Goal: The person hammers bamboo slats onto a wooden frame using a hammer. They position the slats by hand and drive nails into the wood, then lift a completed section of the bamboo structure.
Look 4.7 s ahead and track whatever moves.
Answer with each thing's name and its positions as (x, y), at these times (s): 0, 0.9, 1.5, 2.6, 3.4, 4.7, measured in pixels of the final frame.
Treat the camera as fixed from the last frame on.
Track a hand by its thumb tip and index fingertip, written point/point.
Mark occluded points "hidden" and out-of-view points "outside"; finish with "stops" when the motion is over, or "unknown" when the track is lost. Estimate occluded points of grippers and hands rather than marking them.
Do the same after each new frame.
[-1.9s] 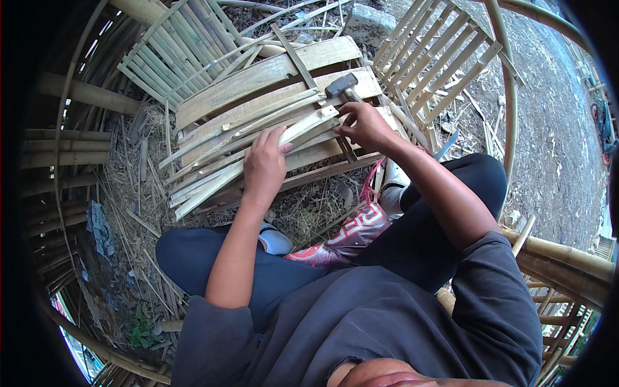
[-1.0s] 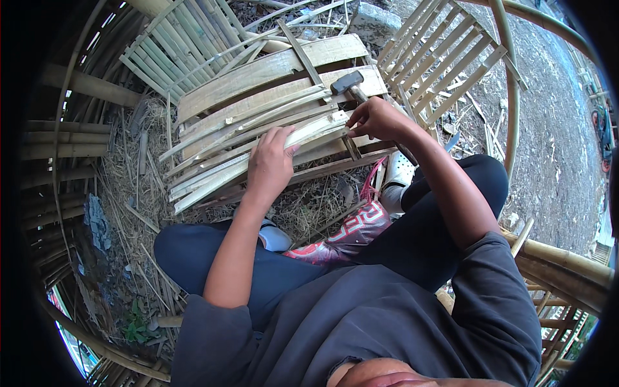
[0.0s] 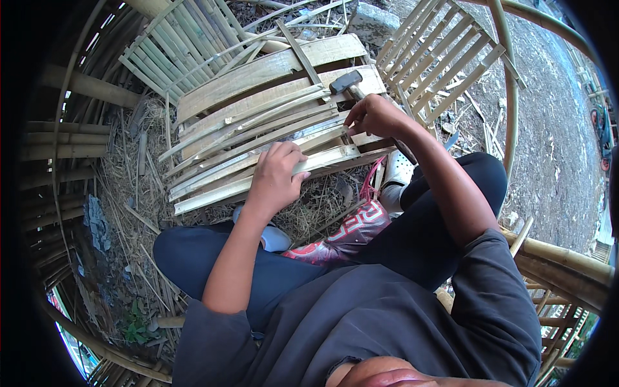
wide pale bamboo slat: (265, 175) (266, 176) (267, 175) (267, 163) (264, 160) (262, 164)
left hand: (305, 176)/(304, 160) (307, 176)/(306, 158) (310, 148)/(307, 137) (311, 128)/(305, 123) (307, 126)/(301, 118) (307, 121)/(303, 115)
right hand: (350, 135)/(348, 124) (350, 131)/(347, 121) (369, 137)/(363, 137) (361, 127)/(342, 118) (356, 133)/(349, 121) (357, 135)/(362, 131)

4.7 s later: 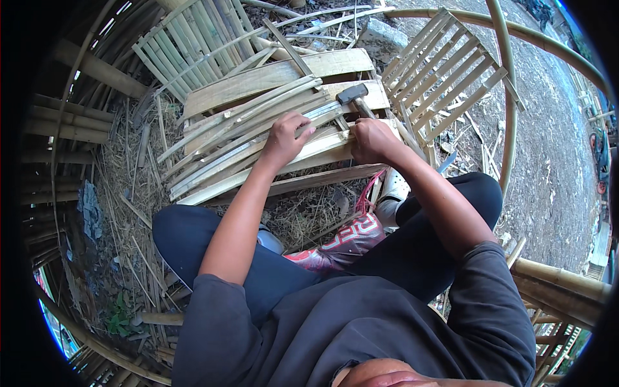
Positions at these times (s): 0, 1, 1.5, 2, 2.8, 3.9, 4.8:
hammer with wooden handle: (366, 110) (360, 111) (356, 115) (347, 90) (347, 105) (358, 110) (346, 100)
left hand: (311, 129)/(308, 123) (300, 111)/(291, 89) (302, 110)/(293, 89) (301, 110)/(294, 89) (305, 109)/(299, 88) (306, 107)/(300, 86) unknown
right hand: (358, 147)/(363, 143) (367, 124)/(387, 142) (364, 129)/(388, 140) (352, 111)/(374, 126) (349, 120)/(374, 133) (357, 121)/(378, 136) (359, 116)/(380, 134)

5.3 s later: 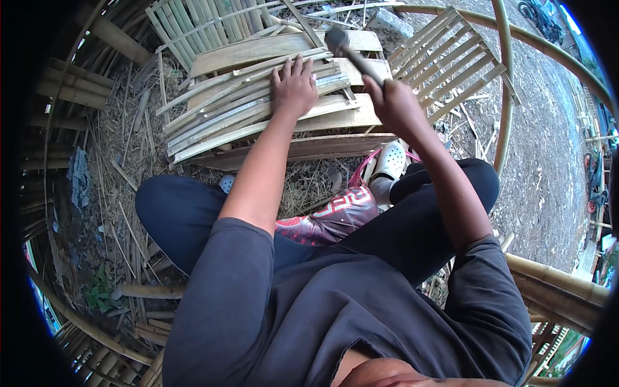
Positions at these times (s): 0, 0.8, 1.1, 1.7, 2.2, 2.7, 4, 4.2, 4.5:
hammer with wooden handle: (360, 63) (363, 76) (373, 81) (369, 93) (377, 72) (368, 92) (393, 73) (389, 70) (388, 67)
bamboo slat panel with crosspiece: (254, 95) (255, 94) (257, 94) (262, 93) (261, 93) (260, 94) (281, 80) stops
right hand: (364, 81)/(381, 103) (375, 93)/(387, 113) (381, 94)/(393, 115) (375, 99)/(389, 117) (383, 91)/(393, 111) (374, 101)/(390, 125) (387, 46)/(386, 65) (383, 38)/(381, 56) (380, 31)/(378, 48)

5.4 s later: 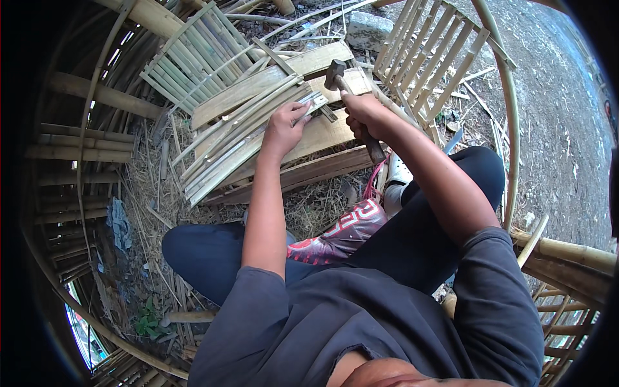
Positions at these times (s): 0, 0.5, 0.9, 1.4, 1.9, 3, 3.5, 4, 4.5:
hammer with wooden handle: (349, 99) (368, 119) (373, 110) (380, 102) (378, 96) (372, 108) (372, 110) (369, 112) (367, 112)
left hand: (309, 117)/(311, 103) (307, 113)/(310, 101) (301, 111)/(303, 95) (298, 111)/(304, 95) (292, 111)/(300, 93) (311, 108)/(310, 90) (315, 104)/(309, 95) stops
right hand: (342, 94)/(351, 110) (361, 105)/(360, 118) (371, 94)/(366, 106) (374, 83)/(370, 97) (376, 78)/(372, 90) (359, 90)/(363, 99) (355, 89)/(360, 97) (351, 90)/(357, 100) (350, 91)/(354, 102)

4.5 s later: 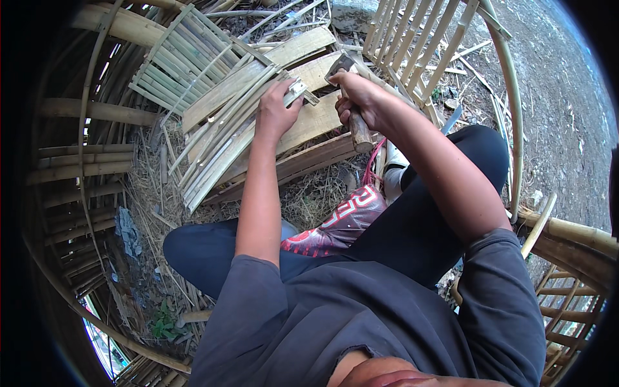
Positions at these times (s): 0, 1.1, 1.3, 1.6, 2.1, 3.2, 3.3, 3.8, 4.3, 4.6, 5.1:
hammer with wooden handle: (350, 97) (347, 101) (349, 99) (348, 98) (350, 96) (315, 87) (315, 72) (326, 100) (322, 84) (318, 94) (341, 78)
right hand: (329, 77)/(336, 88) (325, 81)/(330, 92) (326, 86)/(331, 93) (328, 88)/(331, 94) (333, 87)/(337, 97) (323, 97)/(345, 115) (325, 93)/(346, 110) (330, 110)/(353, 121) (330, 104)/(350, 118) (329, 110)/(352, 121) (341, 89)/(361, 106)

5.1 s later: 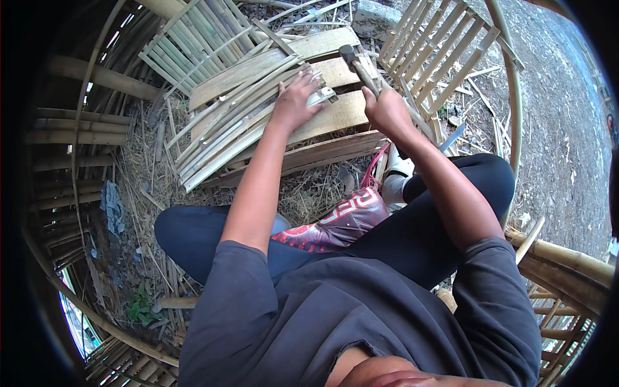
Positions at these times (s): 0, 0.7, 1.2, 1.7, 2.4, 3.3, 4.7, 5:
bamboo slat panel with crosspiece: (247, 113) (238, 115) (238, 115) (238, 122) (236, 118) (229, 100) outside outside
wide pale bamboo slat: (255, 134) (255, 134) (255, 134) (258, 139) (256, 133) (252, 121) outside outside
left hand: (326, 104)/(318, 79) (287, 120)/(288, 88) (167, 150)/(159, 150) (190, 165)/(190, 165) (178, 166)/(181, 164) (174, 153)/(184, 163) (248, 124)/(253, 114) (235, 139)/(244, 123)
right hand: (364, 90)/(379, 109) (373, 104)/(382, 101) (336, 101)/(355, 113) (305, 103)/(309, 115) (307, 99)/(308, 105) (303, 81)/(304, 89) unknown

